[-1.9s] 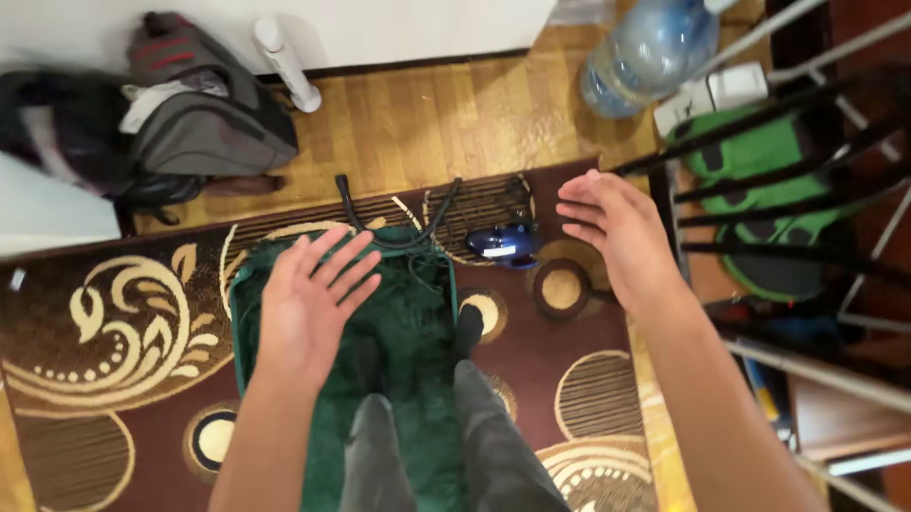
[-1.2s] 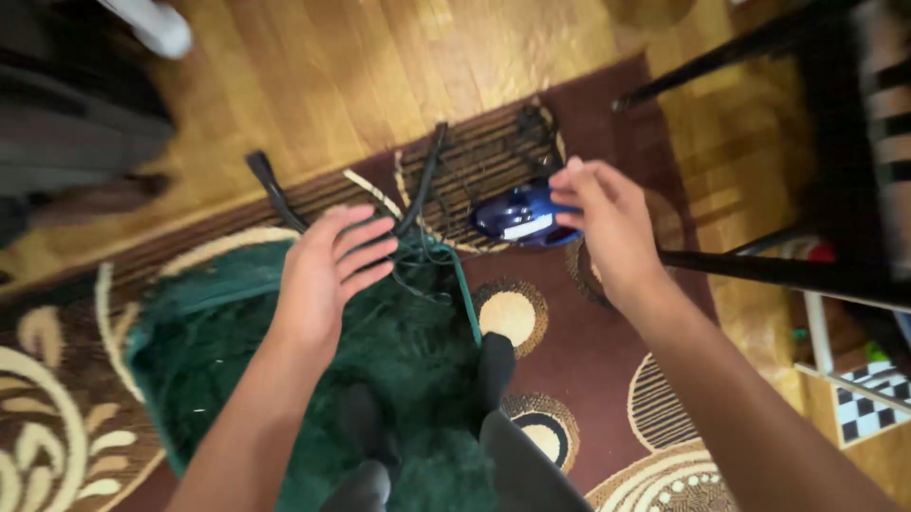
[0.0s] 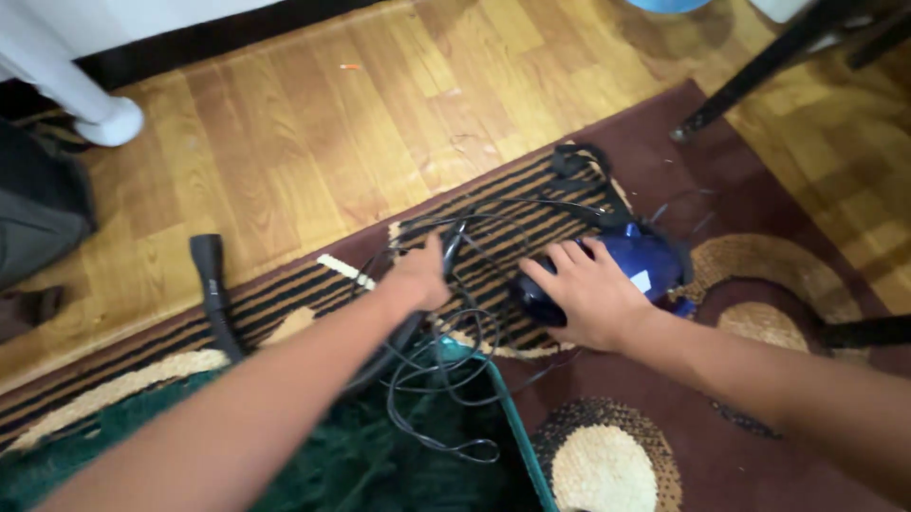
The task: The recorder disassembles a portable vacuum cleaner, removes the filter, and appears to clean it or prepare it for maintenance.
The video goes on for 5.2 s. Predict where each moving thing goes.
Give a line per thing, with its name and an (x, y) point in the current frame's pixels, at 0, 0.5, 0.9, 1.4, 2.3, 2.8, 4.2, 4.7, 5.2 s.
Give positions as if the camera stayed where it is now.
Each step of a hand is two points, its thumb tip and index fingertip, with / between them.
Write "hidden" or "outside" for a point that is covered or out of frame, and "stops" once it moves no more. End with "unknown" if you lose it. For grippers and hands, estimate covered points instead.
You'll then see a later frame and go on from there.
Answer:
blue handheld vacuum cleaner: (626, 274) (647, 256) (649, 275) stops
black ribbed vacuum hose: (356, 378) (240, 380) (245, 380) (316, 366) (252, 338) (269, 337) (404, 250) (460, 401) (389, 255)
black power cord with plug: (448, 341) (448, 341) (448, 341) (465, 335) (462, 311) (351, 283) stops
left hand: (438, 288)/(427, 236) (438, 257)/(438, 285) (456, 302)/(447, 276) (470, 335)/(451, 337) (493, 232)/(462, 248) (494, 193)/(462, 195) (237, 282)/(221, 261) (330, 230)/(344, 211) (225, 303)/(174, 261)
right hand: (550, 330)/(519, 261) (593, 304)/(561, 230) (506, 302)/(491, 243) (538, 263)/(549, 293) (568, 268)/(577, 284) (542, 345)/(524, 299) (627, 180)/(628, 154) (608, 230)/(581, 206) (629, 209)/(620, 192)

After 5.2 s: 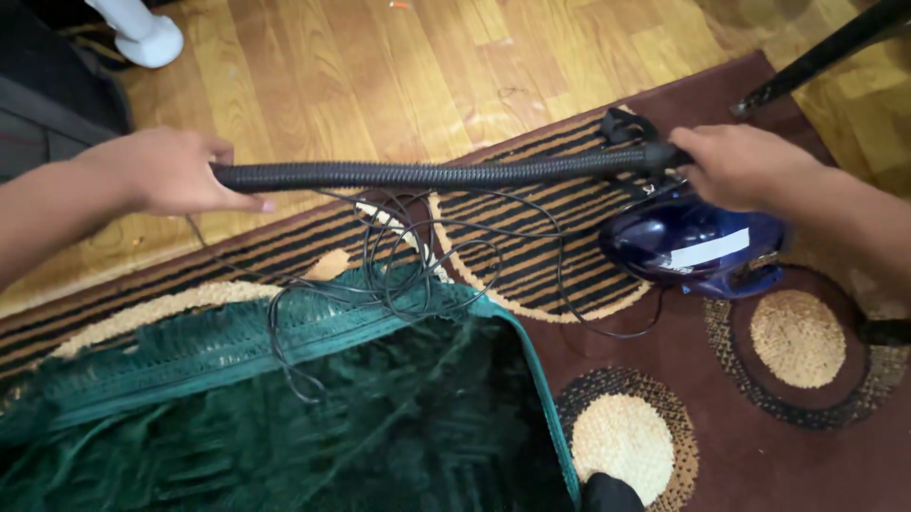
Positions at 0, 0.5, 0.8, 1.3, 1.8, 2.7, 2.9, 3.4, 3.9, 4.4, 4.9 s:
blue handheld vacuum cleaner: (693, 240) (693, 240) (693, 240) (693, 240) (687, 234) (616, 272) (610, 269) (630, 254) (671, 242) stops
black ribbed vacuum hose: (441, 176) (419, 316) (360, 279) (263, 268) (279, 272) (274, 262) (266, 259) (287, 256) (296, 264) (393, 168) (444, 22)
left hand: (264, 219)/(217, 172) (278, 207)/(288, 198) (371, 278)/(363, 208) (497, 258)/(486, 237) (491, 266)/(486, 244) (478, 277)/(481, 251) (474, 281)/(479, 255) (491, 280)/(498, 249) (503, 252)/(480, 226) (385, 195)/(367, 171) outside
right hand: (684, 175)/(677, 156) (608, 212)/(591, 190) (536, 258)/(546, 230) (578, 266)/(562, 208) (635, 300)/(592, 207) (583, 320)/(537, 230) (588, 317)/(533, 235) (596, 311)/(548, 225) (515, 239)/(516, 212) (619, 121)/(625, 95) (464, 179)/(480, 99)

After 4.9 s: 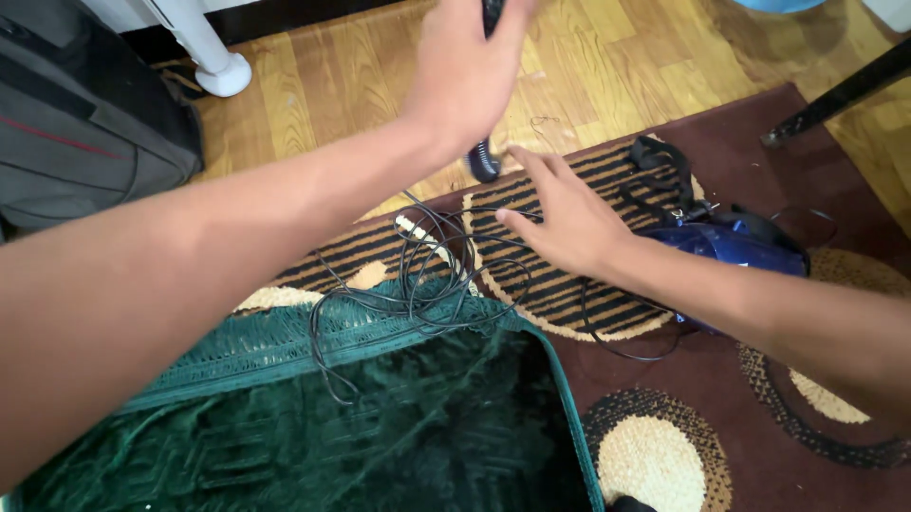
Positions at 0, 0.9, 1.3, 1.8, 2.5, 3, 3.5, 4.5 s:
blue handheld vacuum cleaner: (723, 259) (723, 259) (723, 259) (723, 259) (671, 253) (678, 294) (682, 275) (706, 258)
black ribbed vacuum hose: (487, 85) (408, 173) (389, 239) (371, 242) (358, 246) (351, 244) (354, 247) (359, 244)
left hand: outside/(513, 19) (343, 72)/(331, 68) (502, 269)/(490, 237) (504, 291)/(477, 265) (540, 287)/(515, 271) (534, 290)/(513, 266) (535, 288)/(514, 267) (530, 298)/(512, 275)
right hand: (502, 215)/(515, 146) (518, 243)/(526, 218) (519, 272)/(508, 230) (554, 278)/(548, 245) (633, 309)/(603, 220) (649, 341)/(588, 281) (649, 281)/(597, 234) (692, 342)/(596, 299)

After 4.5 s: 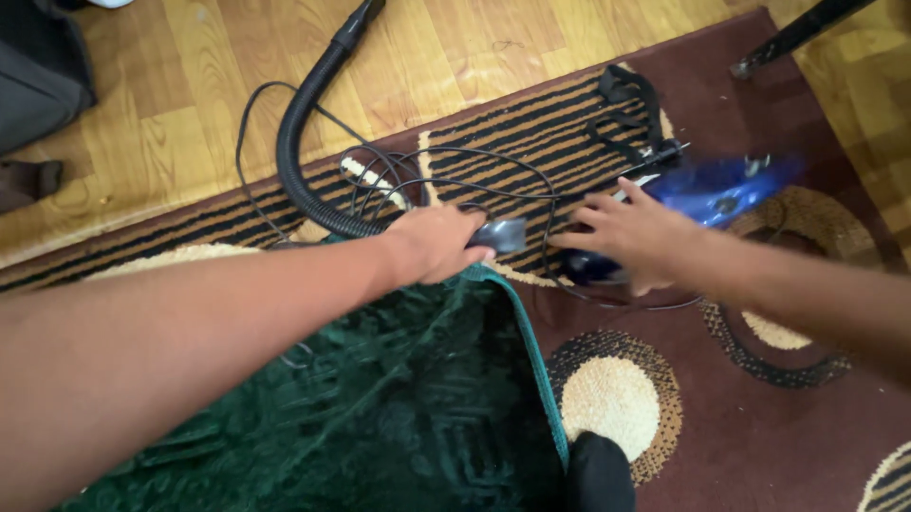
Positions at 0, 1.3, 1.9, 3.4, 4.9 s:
blue handheld vacuum cleaner: (680, 210) (623, 222) (626, 225) (620, 216) (633, 208)
black ribbed vacuum hose: (302, 196) (290, 204) (303, 199) (334, 181) (325, 163)
left hand: (493, 255)/(476, 229) (500, 260)/(470, 238) (498, 256)/(468, 238) (491, 263)/(462, 249) (481, 276)/(480, 245)
right hand: (656, 297)/(563, 254) (587, 282)/(543, 191) (584, 284)/(538, 194) (572, 279)/(533, 198) (557, 276)/(531, 203)

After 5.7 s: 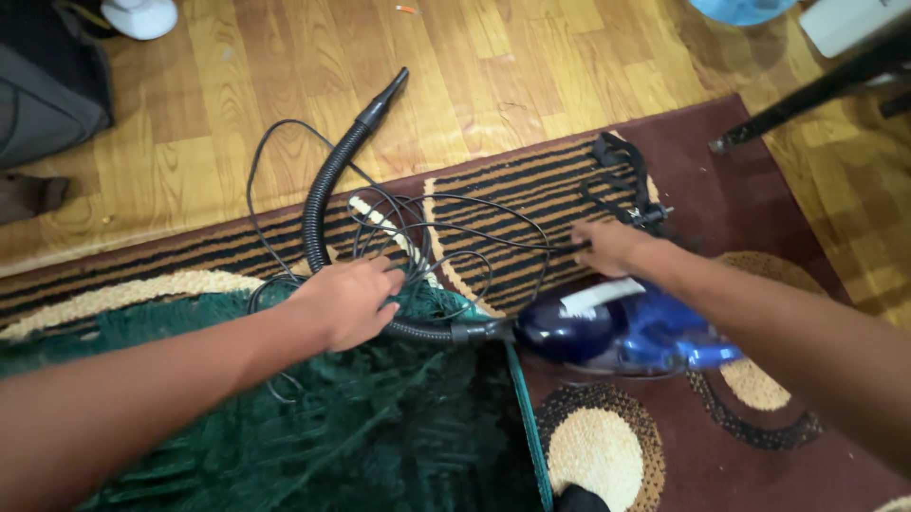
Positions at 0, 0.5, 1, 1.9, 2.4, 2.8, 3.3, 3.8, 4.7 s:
black power cord with plug: (420, 242) (518, 257) (582, 192) hidden hidden hidden hidden hidden hidden
left hand: (396, 309)/(392, 291) (498, 289)/(499, 218) (444, 233)/(439, 234) unknown
right hand: (579, 260)/(575, 243) (648, 193)/(634, 203) unknown

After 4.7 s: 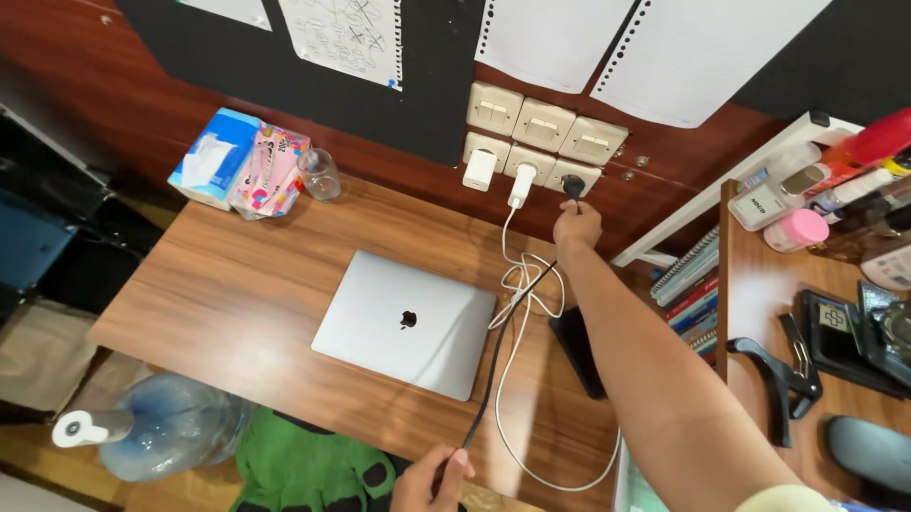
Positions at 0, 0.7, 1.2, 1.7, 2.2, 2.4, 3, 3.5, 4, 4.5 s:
black power cord with plug: (498, 348) (506, 342) (501, 341) (496, 316) (502, 302) (505, 309) (492, 344) (539, 308) (499, 382) (499, 382)
left hand: (460, 457)/(463, 473) (470, 446)/(470, 464) (467, 426)/(469, 447) (449, 365)/(459, 381) (450, 370)/(460, 389) (452, 374)/(463, 392) (457, 473)/(447, 457) outside outside outside
right hand: (571, 204)/(563, 209) (567, 203)/(559, 204) (568, 204)/(559, 206) (567, 209)/(558, 216) (574, 194)/(562, 205) (573, 192)/(563, 206) (520, 235)/(516, 244) (503, 387)/(504, 387) outside outside

